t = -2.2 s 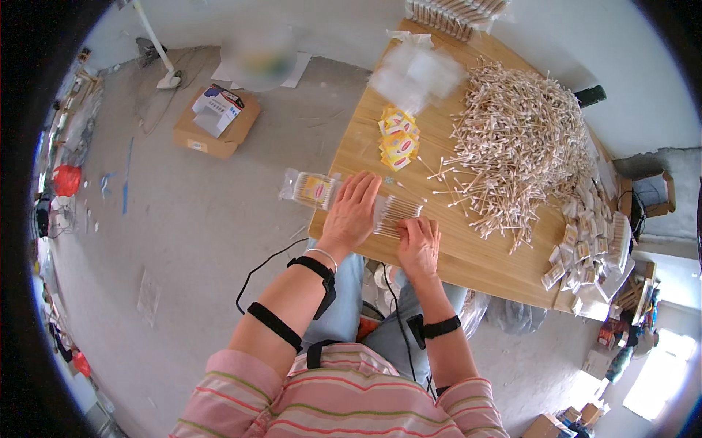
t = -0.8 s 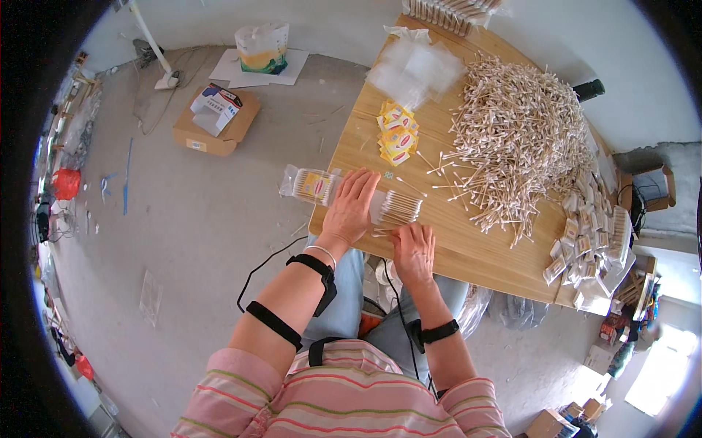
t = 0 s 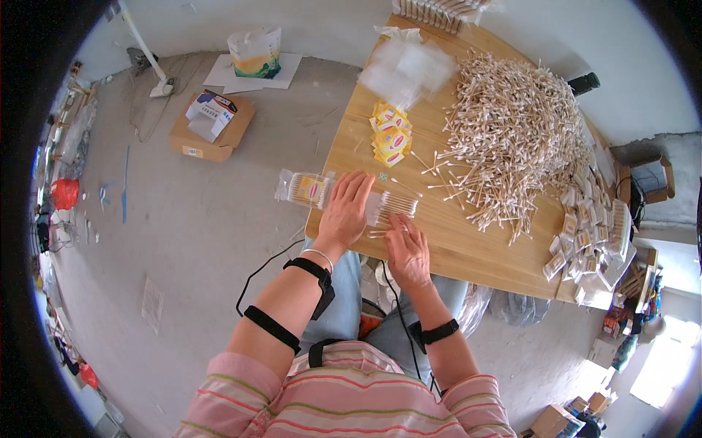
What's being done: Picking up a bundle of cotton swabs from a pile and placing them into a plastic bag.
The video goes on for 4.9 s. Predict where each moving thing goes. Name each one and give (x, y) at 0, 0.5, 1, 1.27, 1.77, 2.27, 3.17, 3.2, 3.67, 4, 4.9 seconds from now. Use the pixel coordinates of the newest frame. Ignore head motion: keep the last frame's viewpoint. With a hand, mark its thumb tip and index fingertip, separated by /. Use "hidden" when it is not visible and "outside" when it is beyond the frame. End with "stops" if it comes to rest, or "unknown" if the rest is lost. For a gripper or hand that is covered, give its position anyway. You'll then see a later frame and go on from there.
left hand: (362, 200)/(370, 175) (361, 201)/(371, 174) (370, 203)/(371, 175) (374, 207)/(371, 176) (372, 206)/(371, 175) (374, 206)/(374, 177) (375, 208)/(375, 181) (374, 208)/(375, 181) (367, 204)/(373, 178) stops
right hand: (392, 240)/(392, 238) (395, 245)/(395, 244) (433, 225)/(434, 223) (410, 223)/(410, 220) (408, 221)/(407, 215) (457, 265)/(456, 258) (412, 222)/(412, 217) (411, 222)/(411, 218) (402, 212)/(404, 209) stops

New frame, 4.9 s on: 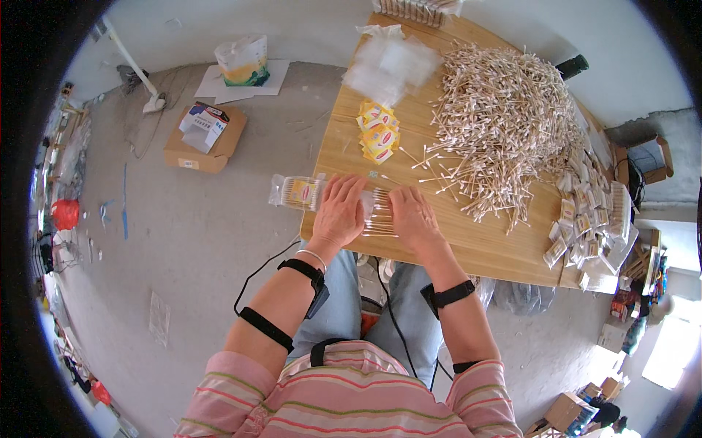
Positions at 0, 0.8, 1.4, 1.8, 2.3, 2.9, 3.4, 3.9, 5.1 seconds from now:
single cotton swab: hidden hidden hidden hidden hidden hidden hidden (396, 187) (355, 249)
left hand: (357, 202)/(363, 178) (356, 201)/(363, 178) (357, 200)/(363, 178) (357, 201)/(364, 179) (358, 200)/(364, 178) (357, 199)/(363, 177) (359, 203)/(363, 178) (359, 203)/(364, 179) (345, 254)/(346, 244)
right hand: (393, 206)/(393, 202) (397, 221)/(398, 216) (477, 282)/(477, 276) (389, 239)/(393, 236) (416, 235)/(415, 229) (417, 252)/(434, 224) (400, 197)/(399, 190) (401, 197)/(401, 191) (349, 258)/(349, 251)

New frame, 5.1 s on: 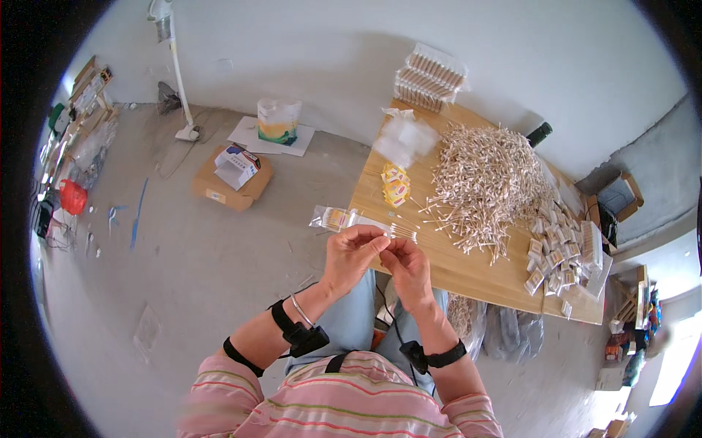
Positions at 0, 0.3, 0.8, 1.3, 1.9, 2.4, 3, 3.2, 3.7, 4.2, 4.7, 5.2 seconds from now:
single cotton swab: (388, 241) (364, 245) (361, 254) (401, 246) hidden hidden hidden hidden hidden hidden hidden hidden
single cotton swab: (415, 203) (415, 203) (415, 203) (415, 203) (415, 203) (415, 203) (415, 203) (415, 203) (415, 203) (415, 203) (417, 204) (399, 222)
left hand: (384, 239)/(384, 235) (356, 232)/(357, 232) (228, 251)/(226, 249) (301, 222)/(299, 212) (382, 235)/(381, 213) (388, 222)/(388, 212) (382, 214)/(387, 209) (385, 216)/(388, 209) (382, 215)/(387, 207) (381, 216)/(386, 208) (381, 216)/(381, 207) (382, 220)/(380, 208)
right hand: (381, 251)/(382, 247) (364, 251)/(364, 246) (359, 244)/(355, 243) (407, 250)/(406, 250) (408, 237)/(407, 230) (418, 231)/(414, 223) (394, 251)/(412, 225) (405, 243)/(418, 225) (392, 249)/(408, 222) (404, 237)/(407, 224) (415, 226)/(418, 214) (405, 228)/(407, 225)

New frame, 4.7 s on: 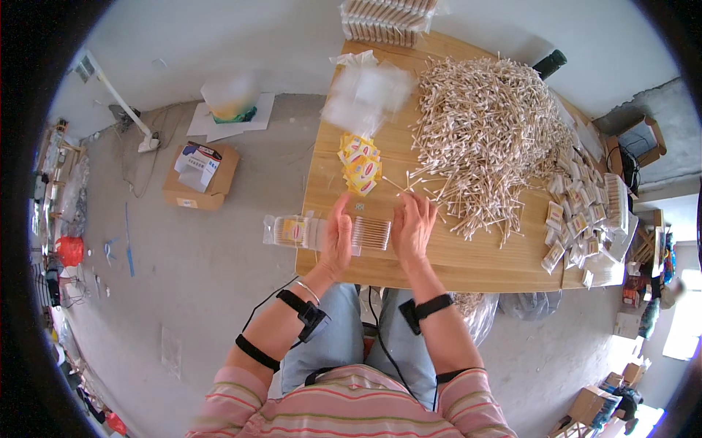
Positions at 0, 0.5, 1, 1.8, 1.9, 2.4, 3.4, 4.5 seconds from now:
single cotton swab: (394, 185) (374, 213) hidden hidden hidden hidden hidden hidden
left hand: (345, 217)/(348, 196) (349, 218)/(346, 197) (345, 214)/(345, 195) (335, 221)/(344, 198) (335, 220)/(344, 198) (344, 225)/(347, 200) (355, 269)/(352, 243) (369, 274)/(356, 239)
right hand: (398, 208)/(400, 194) (386, 213)/(388, 209) (390, 222)/(384, 210) (368, 244)/(383, 213) (361, 251)/(378, 214) (381, 230)/(383, 209) (353, 259)/(375, 219) (356, 256)/(372, 218)

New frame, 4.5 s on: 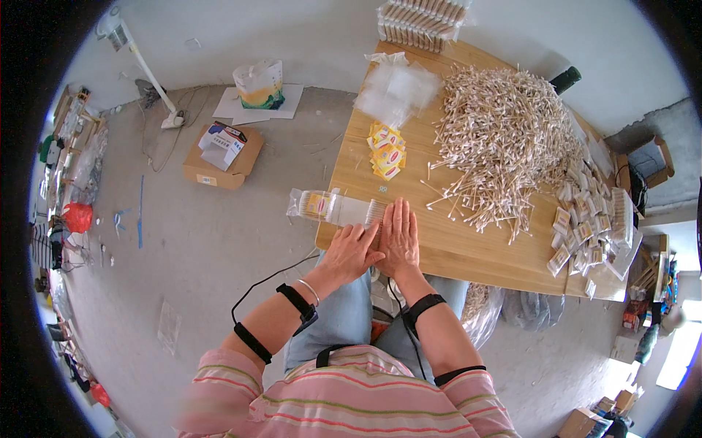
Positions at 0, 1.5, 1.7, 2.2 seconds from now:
left hand: (384, 255)/(375, 221) (388, 241)/(378, 209) (384, 236)/(378, 207) (376, 233)/(376, 206)

